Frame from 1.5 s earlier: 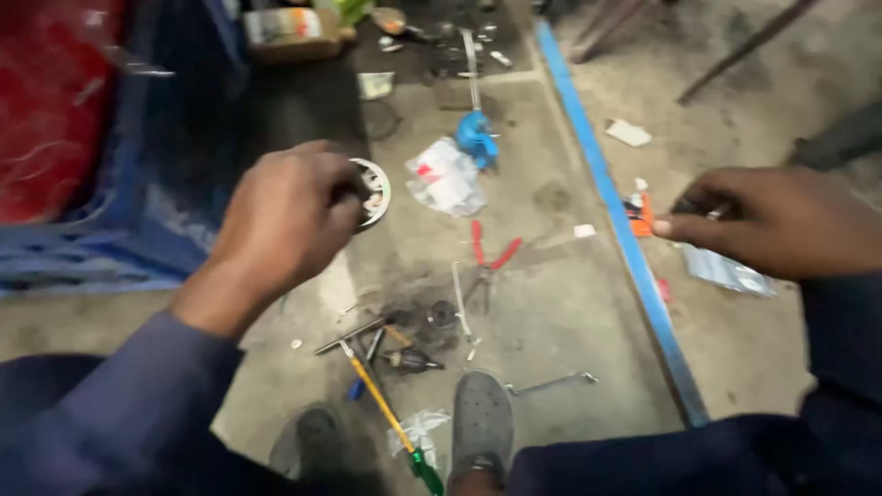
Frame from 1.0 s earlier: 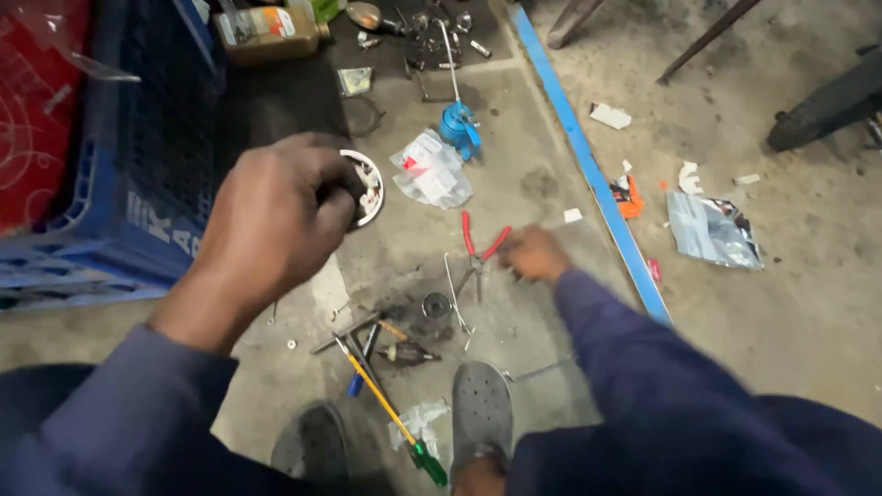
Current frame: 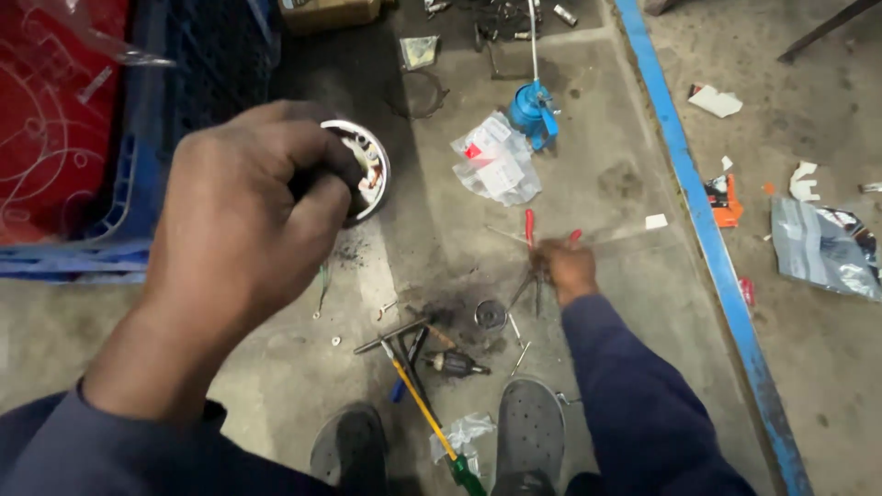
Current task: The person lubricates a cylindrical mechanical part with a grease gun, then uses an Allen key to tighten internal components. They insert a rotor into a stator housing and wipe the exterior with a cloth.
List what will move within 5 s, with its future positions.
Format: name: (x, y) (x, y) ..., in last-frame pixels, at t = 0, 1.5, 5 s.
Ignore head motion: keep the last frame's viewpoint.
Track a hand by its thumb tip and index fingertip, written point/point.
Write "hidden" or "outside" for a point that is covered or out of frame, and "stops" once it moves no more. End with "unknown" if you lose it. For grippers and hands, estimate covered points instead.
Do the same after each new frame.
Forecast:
round metal motor end housing: (358, 171) (389, 141) (502, 179)
blue oil can with long spout: (532, 110) (587, 52) hidden
left hand: (327, 180)/(341, 163) (360, 155)/(365, 134) (488, 189)/(503, 166)
right hand: (546, 233)/(545, 231) (586, 79)/(624, 65) unknown

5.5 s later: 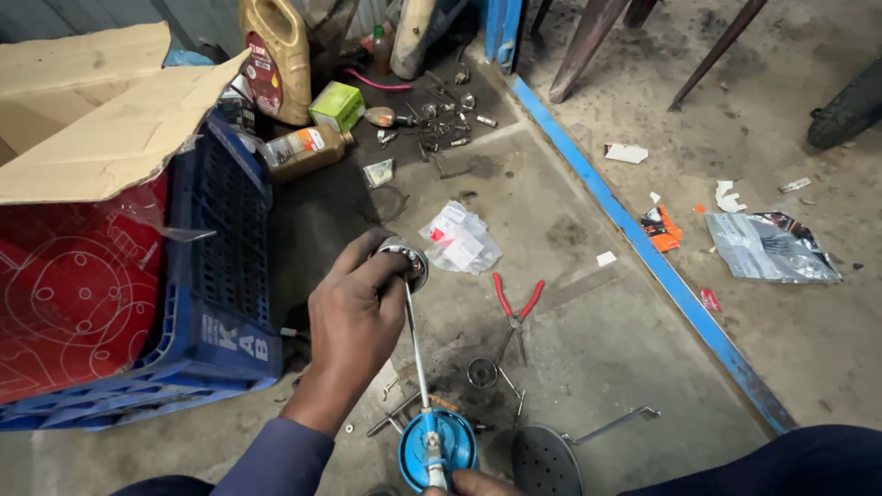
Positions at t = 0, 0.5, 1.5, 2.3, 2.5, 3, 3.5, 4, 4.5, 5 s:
round metal motor end housing: (405, 265) (411, 266) (408, 262) (366, 257) (366, 262) (356, 258) (369, 267) (377, 279) (360, 275) (359, 267)
blue oil can with long spout: hidden (438, 427) (432, 409) (439, 427) (478, 391) (553, 346) (554, 347) (553, 379) (555, 383) (524, 395)
left hand: (397, 277)/(404, 260) (404, 287)/(407, 270) (400, 283)/(406, 266) (356, 261)/(365, 255) (353, 261)/(362, 258) (344, 261)/(353, 254) (353, 271)/(367, 261) (358, 285)/(370, 279) (338, 281)/(346, 273) (334, 274)/(343, 266)

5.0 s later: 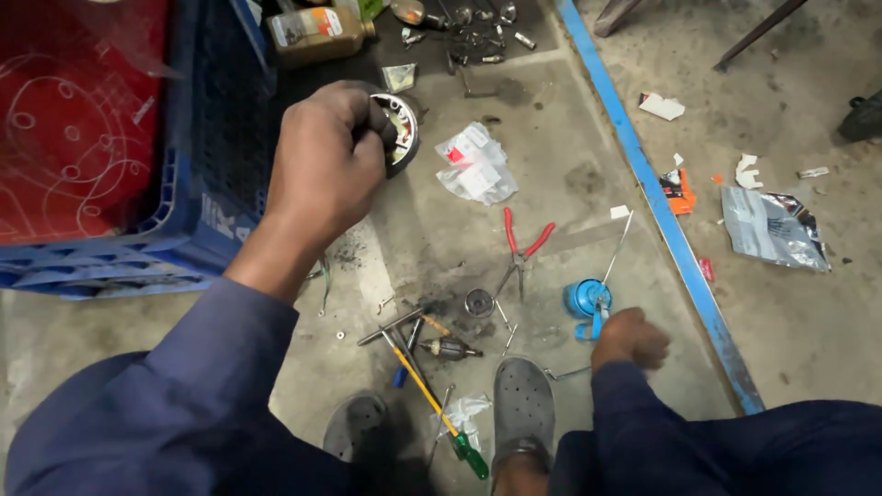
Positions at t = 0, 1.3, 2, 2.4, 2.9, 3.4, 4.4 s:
round metal motor end housing: (394, 132) (399, 120) (435, 136) (435, 152) (419, 128) (418, 138) (421, 127)
motor rotor with shaft: (449, 347) (446, 349) (610, 338) (691, 312) (469, 319) (452, 342) (475, 329)
left hand: (365, 134)/(375, 127) (373, 123)/(380, 115) (409, 141)/(424, 138) (414, 164)/(426, 157) (396, 136)/(402, 126) (395, 143)/(403, 134) (399, 128)/(399, 118)
right hand: (630, 309)/(628, 317) (450, 367)/(448, 342) (666, 322)/(556, 297) (651, 277)/(582, 265) (462, 331)/(465, 310) (444, 361)/(461, 345) (450, 385)/(467, 398)

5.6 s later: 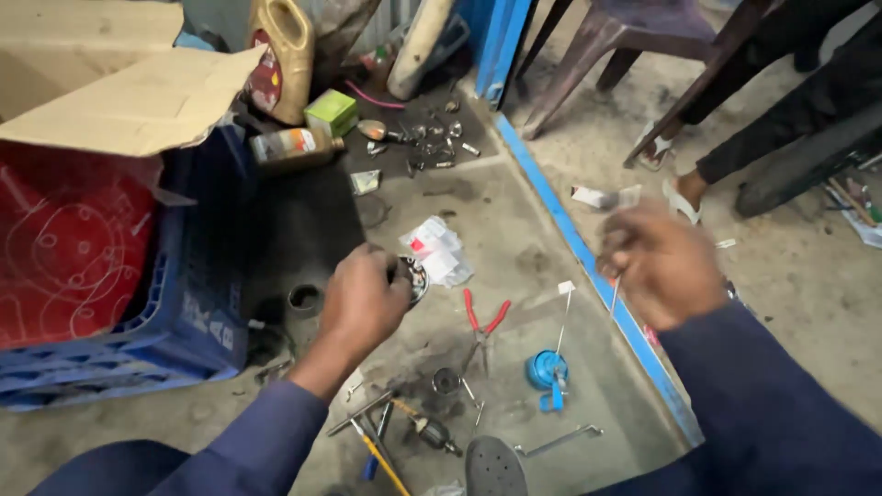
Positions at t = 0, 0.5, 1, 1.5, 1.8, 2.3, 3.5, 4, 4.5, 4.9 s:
round metal motor end housing: (411, 281) (440, 300) (444, 302) (445, 306) (447, 305) (443, 302) (434, 316) (435, 332) stops
thin metal rod with bent end: (617, 280) (589, 228) (501, 260) (491, 265) (498, 264) (495, 261) (491, 263) (478, 276) (472, 276) (471, 277)
left hand: (401, 278)/(401, 274) (433, 288)/(430, 290) (433, 297)/(432, 294) (436, 305)/(433, 301) (437, 302)/(435, 299) (436, 299)/(427, 291) (438, 310)/(422, 312) (433, 319)/(427, 333) (425, 322)/(423, 338) (426, 323)/(425, 338)
right hand: (629, 212)/(609, 217) (616, 212)/(601, 203) (515, 252)/(506, 243) (487, 269)/(490, 254) (488, 273)/(493, 254) (486, 270)/(491, 255) (477, 274)/(481, 251) (469, 285)/(472, 267) (465, 284)/(466, 267) (464, 289)/(463, 260)

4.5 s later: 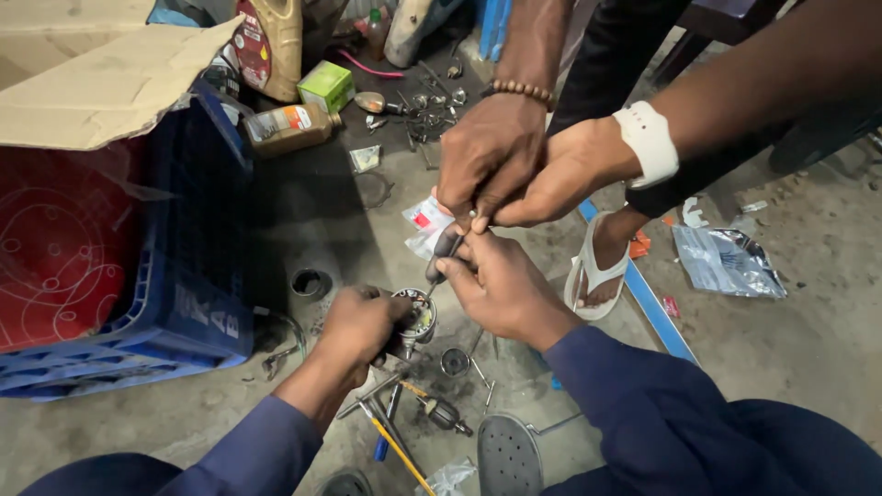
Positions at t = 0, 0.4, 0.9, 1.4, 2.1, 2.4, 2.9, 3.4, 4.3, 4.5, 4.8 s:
round metal motor end housing: (415, 316) (414, 317) (414, 315) (412, 327) (414, 333) (415, 332) (413, 331) (415, 337) (419, 329) stops
thin metal rod with bent end: (451, 254) (450, 255) (454, 254) (440, 271) (441, 271) (440, 275) (438, 276) (439, 284) (456, 254) stops
left hand: (407, 303)/(406, 320) (407, 304)/(407, 320) (406, 301)/(407, 317) (405, 313)/(404, 325) (411, 321)/(408, 338) (410, 321)/(408, 337) (409, 319)/(408, 336) (409, 322)/(408, 337) (407, 315)/(414, 324) (412, 316)/(413, 327) (422, 313)/(413, 301)
right hand: (443, 263)/(444, 244) (443, 268)/(441, 237) (444, 263)/(438, 193) (432, 282)/(433, 265) (427, 294)/(431, 281) (425, 302)/(433, 282) (425, 303)/(430, 278) (428, 309)/(428, 293) (439, 302)/(436, 292) (444, 299)/(439, 293) (448, 300)/(440, 295)

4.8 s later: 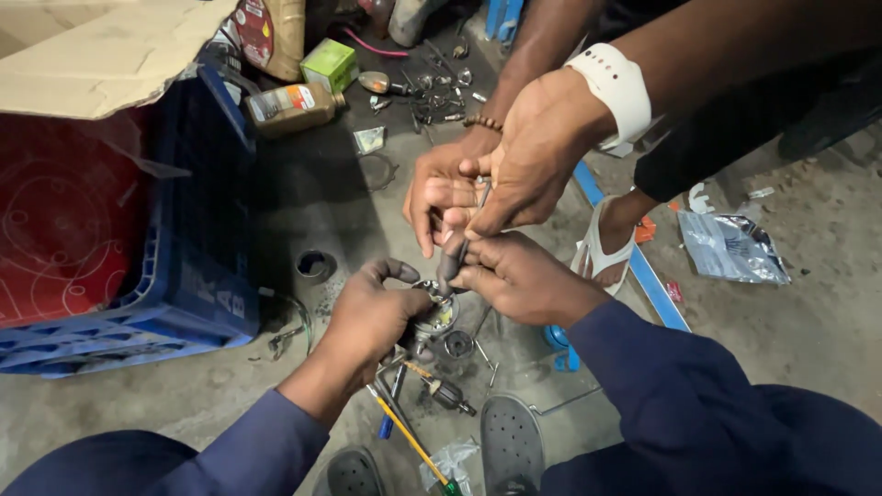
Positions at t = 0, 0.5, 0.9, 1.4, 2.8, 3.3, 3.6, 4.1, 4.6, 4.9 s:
round metal motor end housing: (433, 309) (437, 300) (441, 298) (445, 295) (439, 288) (438, 287) (436, 288) (435, 280) (442, 279) (446, 277)
thin metal rod with bent end: (469, 237) (475, 225) (479, 224) (479, 224) (470, 235) (464, 235) (464, 227) (525, 182) (450, 225) (452, 218)
left hand: (432, 294)/(422, 283) (426, 291)/(427, 285) (427, 287)/(434, 298) (432, 283)/(437, 286) (433, 284)/(435, 282) (433, 285)/(433, 276) (425, 284)/(424, 279) (420, 278)/(424, 279) (426, 281)/(432, 274) (431, 281)/(437, 270)
right hand: (458, 282)/(450, 276) (458, 273)/(452, 264) (461, 271)/(456, 261) (462, 268)/(457, 257) (453, 269)/(452, 257) (450, 267)/(450, 256) (449, 266)/(448, 254) (496, 229)/(488, 215) (453, 273)/(453, 271) (457, 269)/(457, 271)

